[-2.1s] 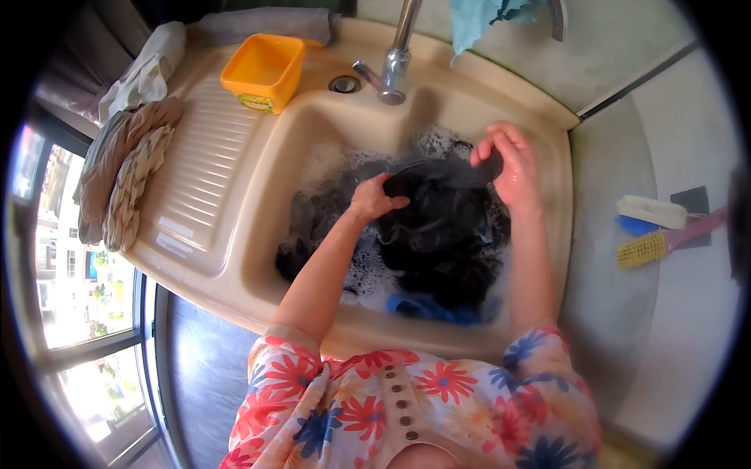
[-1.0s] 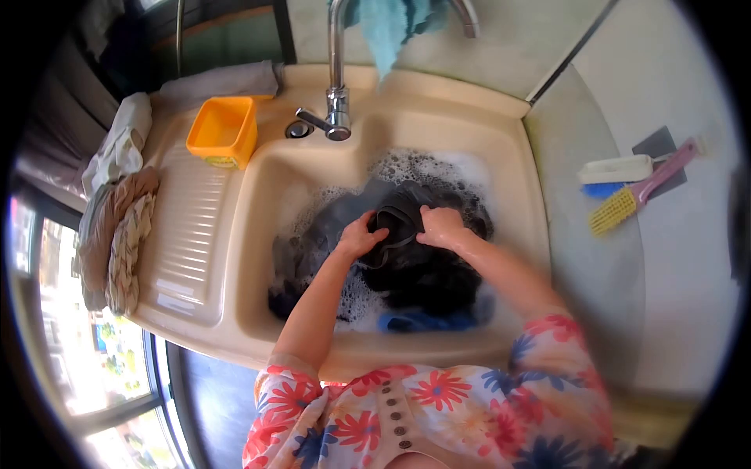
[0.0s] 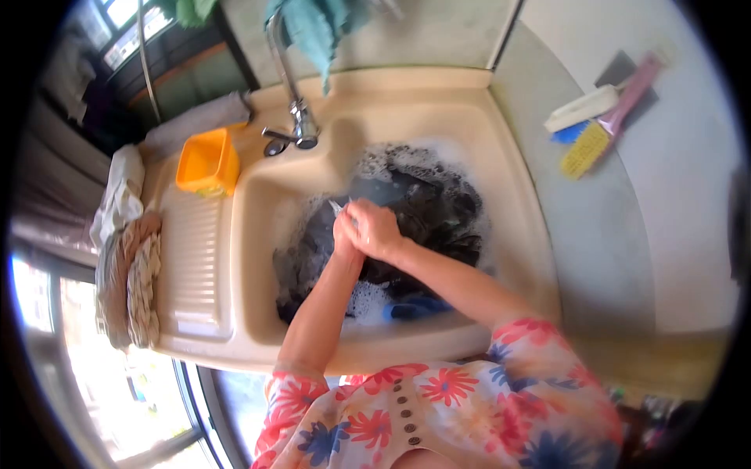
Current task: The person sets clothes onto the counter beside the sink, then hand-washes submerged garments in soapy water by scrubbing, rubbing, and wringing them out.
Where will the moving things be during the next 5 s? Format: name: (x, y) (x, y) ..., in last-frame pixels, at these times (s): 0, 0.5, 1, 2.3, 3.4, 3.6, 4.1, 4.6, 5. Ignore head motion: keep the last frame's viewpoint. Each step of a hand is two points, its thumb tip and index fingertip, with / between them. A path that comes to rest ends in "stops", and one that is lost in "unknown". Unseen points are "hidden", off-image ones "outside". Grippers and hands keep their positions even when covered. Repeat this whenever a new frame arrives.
dark gray shorts: (399, 229) (381, 239) (386, 240) (399, 234) (395, 161) (438, 124) (392, 213) (363, 217) (398, 208)
left hand: (341, 207)/(354, 203) (353, 200)/(366, 200) (375, 203)/(376, 199) (395, 216)/(384, 206) (386, 134)/(386, 122) (437, 15)/(450, 24) (374, 221)/(365, 212) (359, 204)/(369, 199) (362, 209)/(362, 210)
right hand: (343, 218)/(351, 218) (359, 181)/(370, 189) (387, 223)/(390, 212) (374, 201)/(387, 205) (424, 208)/(410, 169) (409, 220)/(391, 185) (416, 219)/(410, 194) (369, 253)/(364, 244) (425, 179)/(428, 170)

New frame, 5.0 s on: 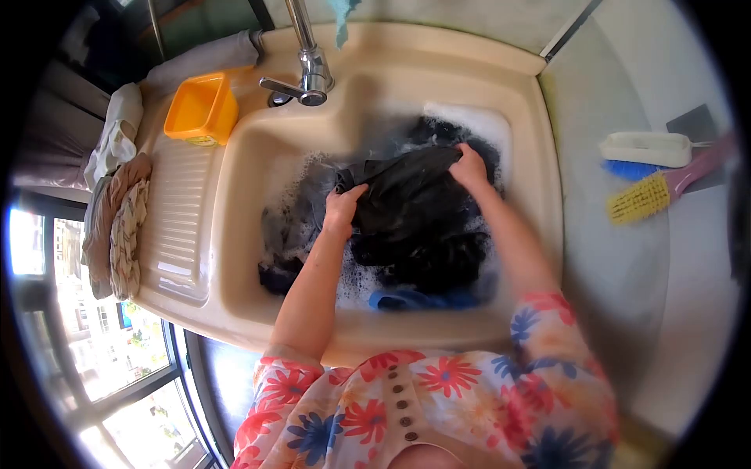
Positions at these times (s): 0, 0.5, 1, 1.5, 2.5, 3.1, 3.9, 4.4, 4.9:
dark gray shorts: (408, 188) (372, 194) (406, 195) (378, 196) (336, 224) (398, 188) (397, 182) (411, 171) (407, 186)
left hand: (367, 184)/(368, 183) (368, 183)/(382, 182) (355, 205)/(346, 194) (363, 174)/(373, 175) (347, 190)/(360, 177) (384, 191)/(363, 187) (358, 173)/(335, 155) (392, 188)/(415, 176) (392, 200)/(408, 203)
right hand: (446, 160)/(450, 150) (369, 224)/(374, 217) (445, 189)/(445, 180) (375, 203)/(375, 185) (337, 227)/(331, 212) (439, 193)/(440, 180) (436, 181)/(438, 163) (449, 101)/(423, 90) (463, 119)/(435, 115)

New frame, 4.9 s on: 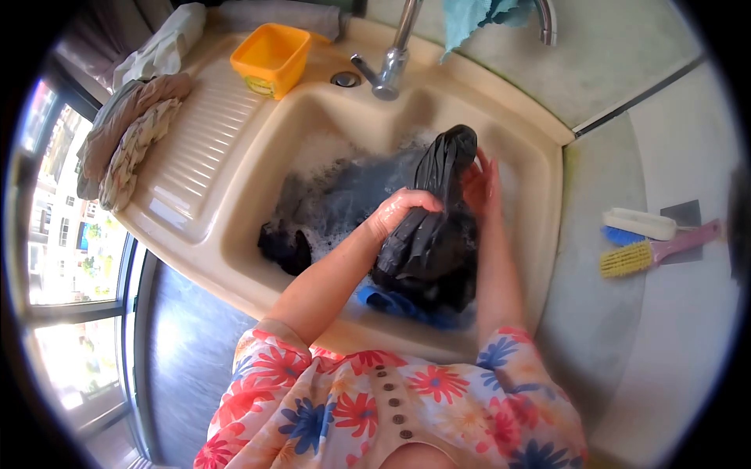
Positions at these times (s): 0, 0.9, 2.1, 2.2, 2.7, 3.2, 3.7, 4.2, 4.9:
dark gray shorts: (437, 199) (452, 215) (451, 204) (454, 197) (464, 172) (431, 176) (434, 185) (448, 266) (240, 151)
left hand: (431, 203)/(442, 211) (445, 235)/(458, 228) (441, 209)/(454, 220) (432, 205)/(455, 219) (441, 224)/(432, 206) (388, 170)/(374, 158) (421, 174)/(412, 149) (454, 296)/(476, 283) (197, 156)/(184, 127)
right hand: (498, 161)/(473, 149) (509, 165)/(476, 147) (476, 152)/(460, 150) (486, 142)/(467, 143) (475, 137)/(490, 128) (448, 186)/(459, 168) (442, 176)/(427, 169) (406, 245)/(400, 235) (344, 177)/(346, 178)

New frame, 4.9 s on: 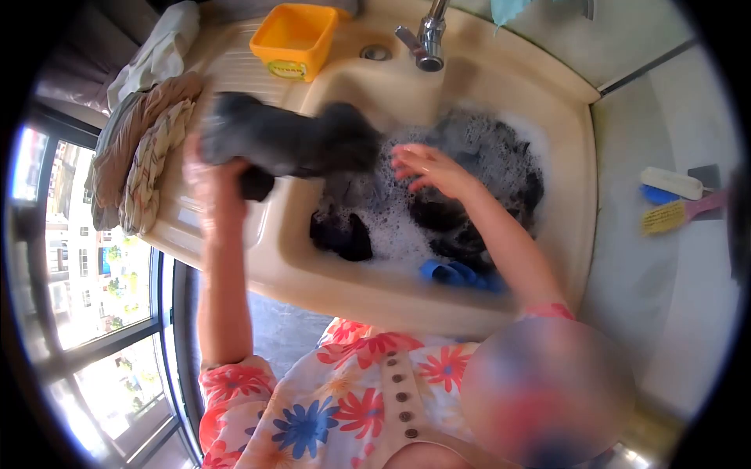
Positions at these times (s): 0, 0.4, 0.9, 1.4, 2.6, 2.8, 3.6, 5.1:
dark gray shorts: (287, 141) (185, 144) (180, 155) stops
blue-gray underwear: (352, 191) (383, 188) (431, 166) (394, 181) (467, 143) (464, 131) (438, 162) (479, 169)
left hand: (243, 154)/(217, 125) (181, 193)/(146, 163) (400, 146)/(392, 133) (398, 137)/(404, 141) (440, 100)/(446, 94) (422, 27)/(428, 26) (424, 118)/(439, 111) (487, 140)/(484, 139)
right hand: (402, 153)/(397, 153) (397, 168)/(395, 162) (478, 144)/(483, 140) (392, 140)/(397, 139) (530, 156)/(523, 139) (549, 162)/(541, 153) (490, 179)/(480, 148) (516, 117)/(499, 91)

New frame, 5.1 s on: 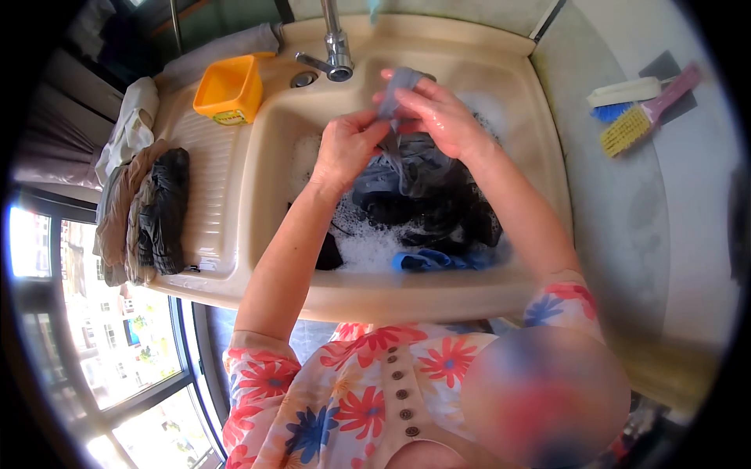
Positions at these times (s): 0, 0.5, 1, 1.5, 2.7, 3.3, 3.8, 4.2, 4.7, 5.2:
blue-gray underwear: (408, 152) (418, 144) (371, 124) (354, 102) (418, 95) (384, 159) (380, 182) (360, 180) (352, 176) (351, 172)
left hand: (386, 122)/(390, 123) (397, 145)/(402, 136) (295, 60)/(311, 47) outside (282, 103)/(272, 85) (330, 128)/(333, 119) (353, 172)/(361, 140) (331, 153)/(348, 152) (337, 160)/(344, 161) (329, 155)/(335, 157)
right hand: (400, 90)/(386, 74) (420, 92)/(401, 45) (471, 64)/(460, 63) (427, 36)/(427, 56) unknown

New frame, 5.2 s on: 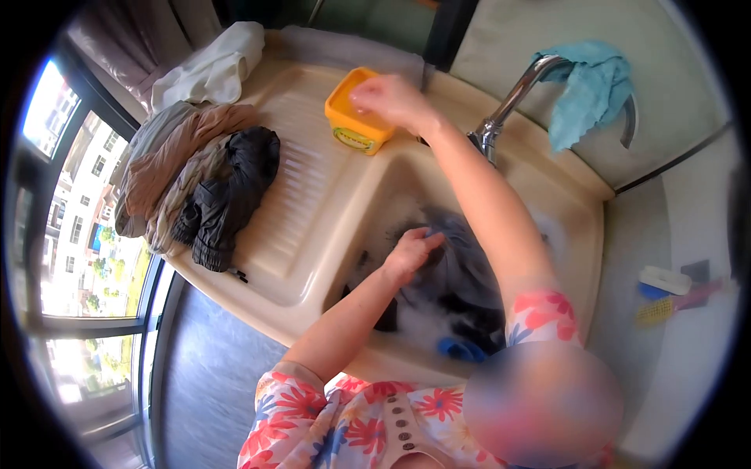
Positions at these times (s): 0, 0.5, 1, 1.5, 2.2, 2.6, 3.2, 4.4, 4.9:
blue-gray underwear: (452, 260) (444, 266) (460, 266) (459, 261) (463, 263) (502, 269) (504, 271) (495, 263) (502, 269)
left hand: (441, 236)/(440, 238) (418, 219)/(429, 223) (441, 224)/(448, 228) (470, 234)/(487, 242) (497, 250)/(502, 265) (511, 291)/(506, 278) (464, 235)/(482, 231) (474, 243)/(479, 243) (457, 230)/(471, 236)
right hand: (351, 97)/(356, 103) (441, 232)/(438, 228) (479, 259)/(478, 265) (477, 237)/(474, 241) (495, 242)/(490, 251) (542, 248)/(537, 234) (536, 270)/(530, 262) (526, 255)/(529, 258) (475, 269)/(474, 264)

